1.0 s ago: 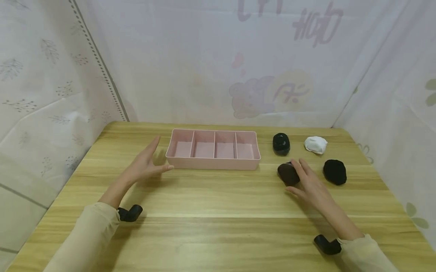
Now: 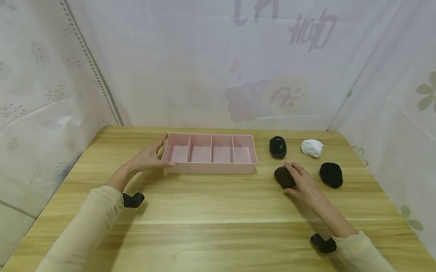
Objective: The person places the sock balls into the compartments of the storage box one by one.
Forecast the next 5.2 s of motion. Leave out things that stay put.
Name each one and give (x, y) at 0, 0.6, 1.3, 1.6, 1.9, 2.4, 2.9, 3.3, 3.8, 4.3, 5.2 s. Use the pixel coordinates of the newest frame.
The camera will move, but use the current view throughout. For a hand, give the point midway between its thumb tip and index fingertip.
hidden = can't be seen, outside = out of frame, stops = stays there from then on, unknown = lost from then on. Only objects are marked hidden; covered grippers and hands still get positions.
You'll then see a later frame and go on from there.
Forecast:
dark brown sock ball: (285, 177) (285, 177) (282, 164) (271, 152) (261, 147) (248, 148) (242, 150) (242, 150) (241, 151) (242, 154) (243, 155)
right hand: (281, 178) (279, 176) (275, 164) (264, 152) (254, 148) (240, 148) (235, 150) (235, 150) (235, 151) (236, 153) (236, 155)

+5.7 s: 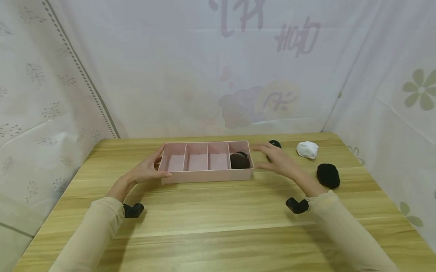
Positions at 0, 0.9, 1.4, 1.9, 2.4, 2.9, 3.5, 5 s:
black sock ball: (328, 175) (328, 175) (328, 175) (328, 175) (328, 175) (323, 170) (303, 156) (229, 149)
right hand: (249, 159) (316, 165) (325, 171) (322, 173) (321, 174) (317, 169) (296, 155) (221, 148)

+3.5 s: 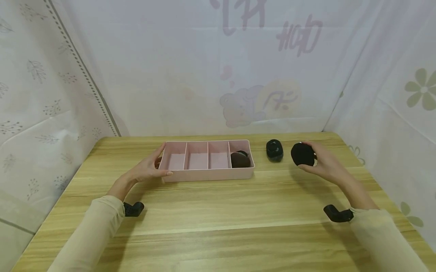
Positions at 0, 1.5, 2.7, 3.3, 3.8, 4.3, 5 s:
black sock ball: (303, 155) (229, 148) (217, 155) (217, 156) (216, 157) (216, 158) (217, 161)
right hand: (296, 154) (221, 147) (209, 155) (209, 156) (209, 158) (211, 161) (211, 163)

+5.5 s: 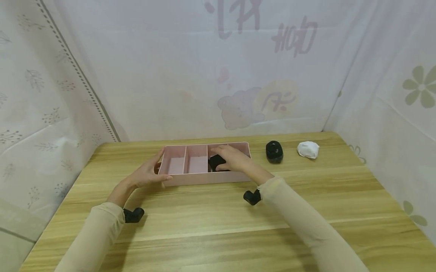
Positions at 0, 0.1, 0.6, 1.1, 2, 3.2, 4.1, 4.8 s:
right hand: (208, 160) (208, 159) (230, 153) (256, 148) (273, 146) (269, 149) (269, 150) (265, 145)

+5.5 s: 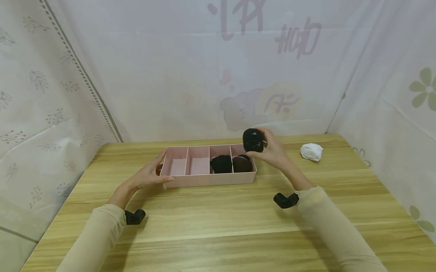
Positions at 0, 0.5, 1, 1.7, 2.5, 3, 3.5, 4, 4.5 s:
dark green patterned sock ball: (254, 141) (238, 139) (217, 141) (203, 147) (198, 153) (195, 156) (194, 159) (194, 160) (194, 163)
right hand: (247, 140) (230, 140) (209, 142) (195, 147) (190, 153) (188, 156) (187, 160) stops

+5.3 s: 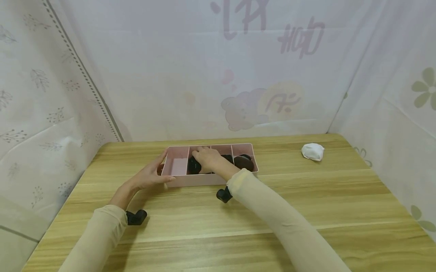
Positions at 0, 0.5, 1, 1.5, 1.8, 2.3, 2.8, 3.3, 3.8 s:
right hand: (190, 165) (189, 165) (188, 163) (200, 160) (215, 158) (248, 151) (280, 147) (298, 144) (308, 143)

